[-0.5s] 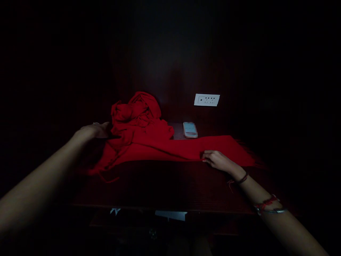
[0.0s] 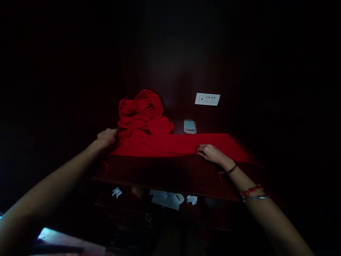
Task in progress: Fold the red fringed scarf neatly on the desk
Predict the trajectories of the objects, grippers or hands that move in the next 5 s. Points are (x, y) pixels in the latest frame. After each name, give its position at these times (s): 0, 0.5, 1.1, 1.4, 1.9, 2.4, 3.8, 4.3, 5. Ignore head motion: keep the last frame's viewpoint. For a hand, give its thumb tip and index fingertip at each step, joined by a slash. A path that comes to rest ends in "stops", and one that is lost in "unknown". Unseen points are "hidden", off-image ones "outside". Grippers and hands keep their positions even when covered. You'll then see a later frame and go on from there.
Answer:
left hand: (121, 136)/(119, 128) (138, 136)/(141, 130) (172, 153)/(180, 151) (188, 157)/(188, 152) (187, 153)/(184, 153) (187, 155)/(183, 154) (180, 138)/(178, 136) (180, 134)/(181, 132) (187, 155)/(192, 149)
right hand: (198, 152)/(197, 153) (198, 154)/(194, 152) (197, 151)/(195, 152) (197, 150)/(195, 150) (198, 151)/(196, 152) (204, 152)/(202, 153) (208, 135)/(205, 134) (208, 134)/(206, 134) unknown

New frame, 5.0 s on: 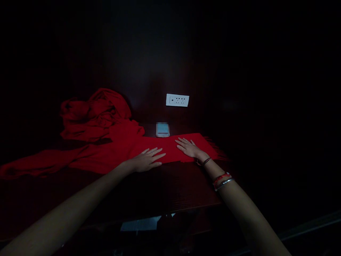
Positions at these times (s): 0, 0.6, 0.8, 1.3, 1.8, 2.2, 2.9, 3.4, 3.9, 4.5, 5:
left hand: (160, 163)/(165, 154) (150, 170)/(156, 152) (142, 165)/(153, 152) (140, 157)/(148, 154) (142, 157)/(141, 157) (146, 163)/(147, 157) (148, 159)/(148, 159) (145, 160)/(145, 159) (147, 164)/(147, 164) (148, 158)/(157, 151) (152, 164)/(157, 158)

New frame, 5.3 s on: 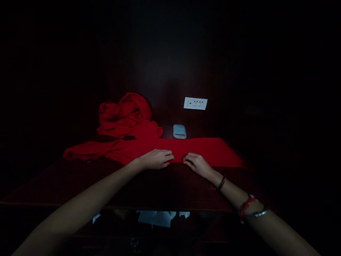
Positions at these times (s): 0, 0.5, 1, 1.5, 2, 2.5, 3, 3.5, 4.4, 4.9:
left hand: (169, 163)/(172, 160) (166, 160)/(166, 158) (162, 157)/(161, 157) (155, 159)/(156, 159) (152, 156)/(153, 159) (154, 160)/(155, 159) (155, 160)/(154, 160) (156, 159)/(160, 158) (163, 149)/(169, 144) (166, 152)/(173, 148)
right hand: (185, 161)/(183, 162) (173, 163)/(173, 160) (173, 160)/(173, 160) (171, 159)/(173, 161) (169, 162)/(170, 160) (165, 161)/(167, 162) (163, 163)/(163, 160) (165, 165)/(164, 167) (166, 169)/(164, 169) (169, 166)/(166, 166)

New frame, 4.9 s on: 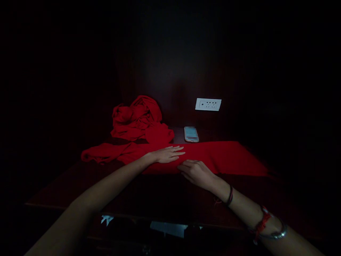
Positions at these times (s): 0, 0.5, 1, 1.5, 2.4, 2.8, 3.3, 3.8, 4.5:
left hand: (178, 157)/(185, 152) (177, 158)/(183, 153) (173, 170)/(176, 168) (173, 165)/(173, 166) (182, 163)/(189, 159) (181, 153)/(185, 147) (155, 168)/(163, 164) (157, 164)/(158, 160) (157, 164)/(155, 162)

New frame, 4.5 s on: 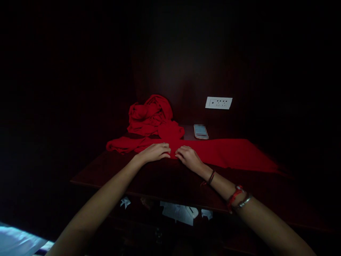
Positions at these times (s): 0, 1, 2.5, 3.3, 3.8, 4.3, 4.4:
left hand: (170, 157)/(168, 155) (165, 156)/(165, 154) (163, 160)/(161, 160) (179, 156)/(184, 148) (174, 157)/(180, 152) (170, 156)/(177, 151) (166, 149)/(172, 145)
right hand: (176, 155)/(176, 156) (175, 154)/(176, 156) (178, 165)/(178, 166) (177, 167)/(177, 168) stops

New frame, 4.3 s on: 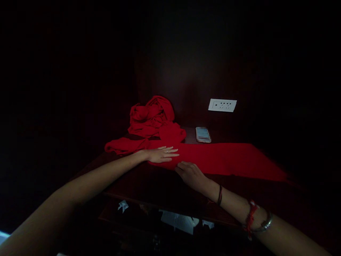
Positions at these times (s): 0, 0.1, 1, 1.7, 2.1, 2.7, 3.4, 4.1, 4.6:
left hand: (170, 159)/(178, 154) (166, 152)/(172, 148) (184, 159)/(190, 155) (181, 167)/(188, 160) unknown
right hand: (178, 172)/(178, 174) (178, 172)/(178, 174) (182, 171)/(179, 172) (197, 172)/(191, 169) (201, 174)/(194, 167) (202, 178)/(197, 163) (203, 184)/(195, 177) (236, 178)/(225, 172) (210, 167)/(202, 160)

